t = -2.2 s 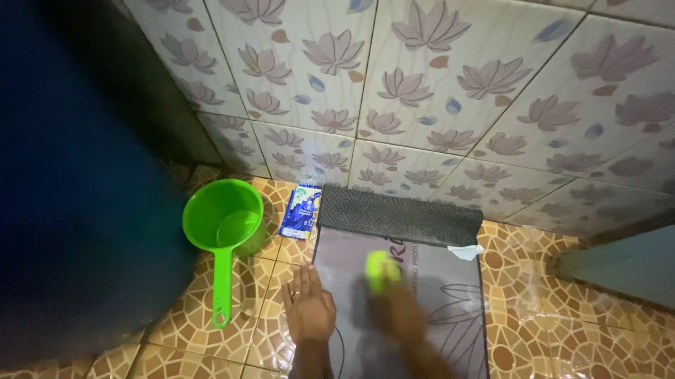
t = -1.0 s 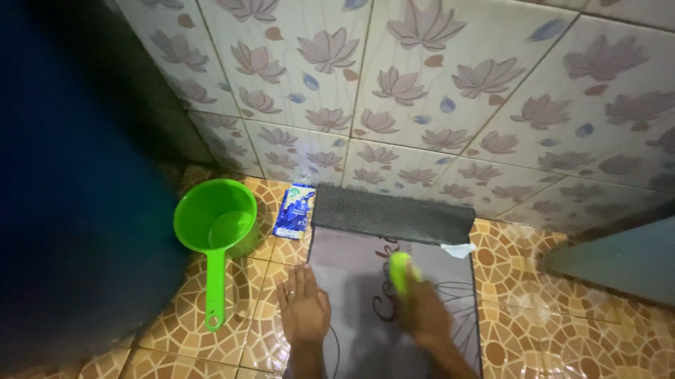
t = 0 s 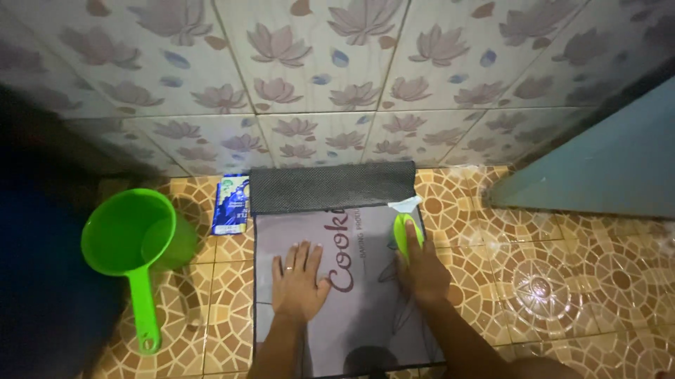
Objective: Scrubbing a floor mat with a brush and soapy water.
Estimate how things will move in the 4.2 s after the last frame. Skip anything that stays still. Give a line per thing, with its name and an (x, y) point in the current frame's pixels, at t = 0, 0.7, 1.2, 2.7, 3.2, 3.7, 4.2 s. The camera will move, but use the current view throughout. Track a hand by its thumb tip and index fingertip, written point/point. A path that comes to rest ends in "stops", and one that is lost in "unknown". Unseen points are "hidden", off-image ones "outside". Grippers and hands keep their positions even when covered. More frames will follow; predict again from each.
lime green scrub brush: (407, 237) (404, 227) (407, 226) (357, 248) (408, 238) (417, 248) (361, 270)
left hand: (323, 278)/(315, 244) (317, 213)/(301, 185) (308, 200)/(296, 185) (299, 246)/(293, 224) (298, 247)/(292, 222) stops
right hand: (396, 251)/(411, 220) (394, 248)/(408, 214) (398, 244)/(410, 213) (360, 278)/(367, 235) (394, 261)/(402, 238) (404, 269)/(418, 239) (363, 291)/(368, 254)

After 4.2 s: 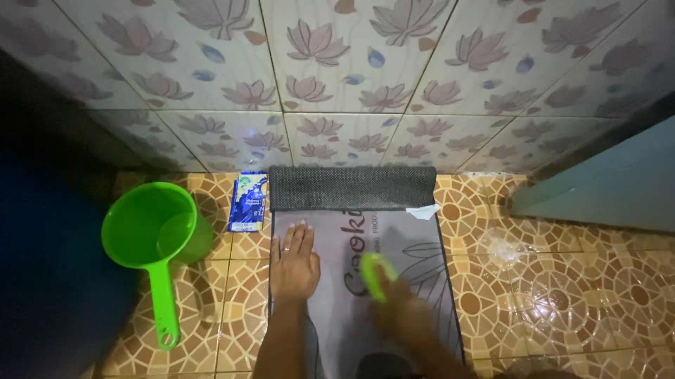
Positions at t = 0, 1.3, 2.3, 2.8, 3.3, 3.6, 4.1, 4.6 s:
lime green scrub brush: (378, 276) (348, 279) (449, 272) (432, 284) (375, 297) (457, 285) (432, 299) (378, 323)
left hand: (311, 252)/(307, 226) (310, 250)/(307, 225) (313, 252)/(307, 230) (320, 276)/(310, 247) (317, 276)/(305, 246) stops
right hand: (379, 297)/(385, 260) (349, 299)/(361, 260) (437, 296)/(456, 259) (426, 305)/(443, 270) (387, 318)/(397, 280) (447, 310)/(465, 273) (433, 318)/(436, 304) (386, 353)/(388, 307)

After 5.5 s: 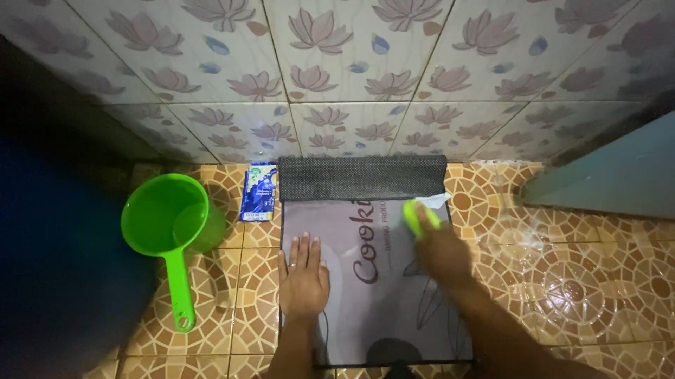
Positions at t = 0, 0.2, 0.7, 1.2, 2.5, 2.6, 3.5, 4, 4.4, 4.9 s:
lime green scrub brush: (420, 219) (390, 221) (454, 203) (359, 195) (442, 176) (414, 176) (340, 182) (422, 177) (322, 181) (439, 167)
left hand: (321, 265)/(315, 238) (318, 263)/(312, 238) (318, 266)/(310, 239) (338, 217)/(324, 189) (332, 229)/(313, 200) (331, 230)/(311, 200) (326, 232)/(303, 202) (325, 226)/(299, 200) (326, 230)/(309, 200) (326, 226)/(307, 198)
right hand: (412, 246)/(416, 208) (387, 242)/(392, 209) (441, 218)/(463, 185) (362, 212)/(364, 174) (431, 190)/(449, 162) (403, 190)/(423, 168) (344, 200)/(349, 174) (419, 194)/(426, 166) (334, 199)/(329, 173) (437, 191)/(435, 161)

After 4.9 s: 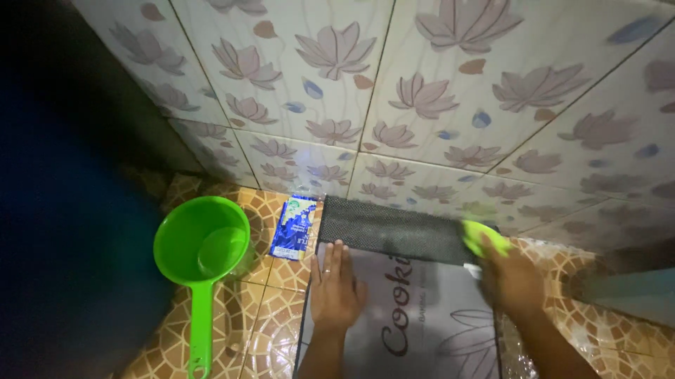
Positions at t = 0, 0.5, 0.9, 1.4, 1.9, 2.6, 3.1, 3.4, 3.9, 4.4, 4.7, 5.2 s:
lime green scrub brush: (484, 240) (345, 224) (451, 237) (385, 250) (437, 300) (427, 310) (432, 317) (434, 324) (380, 293) (447, 282) (362, 289) (511, 269)
grey floor mat with Cooking print: (403, 321) (403, 321) (403, 321) (403, 321) (403, 321) (403, 321) (399, 332) (395, 332) (412, 331) (401, 324) (405, 326) (407, 330)
left hand: (356, 281)/(342, 246) (357, 280)/(337, 243) (355, 278)/(338, 245) (353, 278)/(339, 245) (348, 255)/(345, 244) (358, 303)/(342, 266) (350, 277)/(346, 262) (346, 261)/(345, 256) (360, 228)/(367, 210) (332, 234)/(343, 195) (362, 203)/(346, 194) (351, 233)/(361, 201)
right hand: (478, 265)/(481, 233) (352, 248)/(350, 218) (444, 256)/(462, 225) (395, 269)/(399, 236) (437, 321)/(455, 290) (420, 335)/(440, 291) (422, 344)/(442, 306) (422, 346)/(444, 306) (392, 314)/(391, 278) (434, 316)/(458, 274) (364, 308)/(367, 273) (491, 288)/(525, 260)

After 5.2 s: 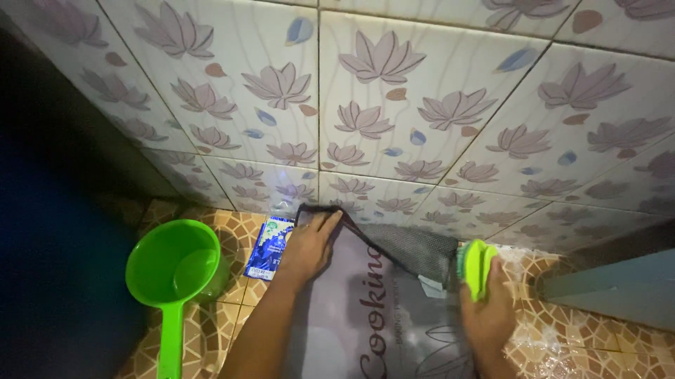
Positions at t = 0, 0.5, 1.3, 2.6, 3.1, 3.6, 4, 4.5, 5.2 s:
lime green scrub brush: (478, 268) (390, 273) (392, 260) (310, 272) (314, 232) (301, 281) (285, 278) (327, 233) (312, 267)
left hand: (328, 241)/(336, 210) (302, 264)/(320, 234) (315, 338)/(305, 313) (323, 343)/(314, 323) stops
right hand: (460, 287)/(490, 259) (389, 298)/(398, 279) (387, 282)/(390, 253) (317, 293)/(308, 262) (317, 254)/(312, 221) (309, 297)/(297, 267) (295, 286)/(290, 268) (328, 252)/(332, 221) (317, 281)/(321, 249)

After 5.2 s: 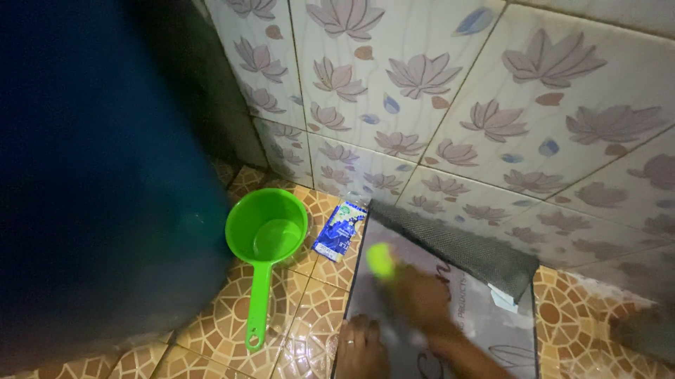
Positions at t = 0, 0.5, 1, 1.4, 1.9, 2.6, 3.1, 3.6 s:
lime green scrub brush: (382, 263) (524, 305) (364, 275) (504, 293) (396, 261) (379, 257) (365, 283) (400, 252)
right hand: (385, 278)/(393, 247) (513, 315)/(531, 300) (372, 297)/(376, 269) (491, 302)/(515, 278) (397, 282)/(400, 252) (381, 273)/(382, 242) (370, 304)/(369, 269) (399, 270)/(408, 238)

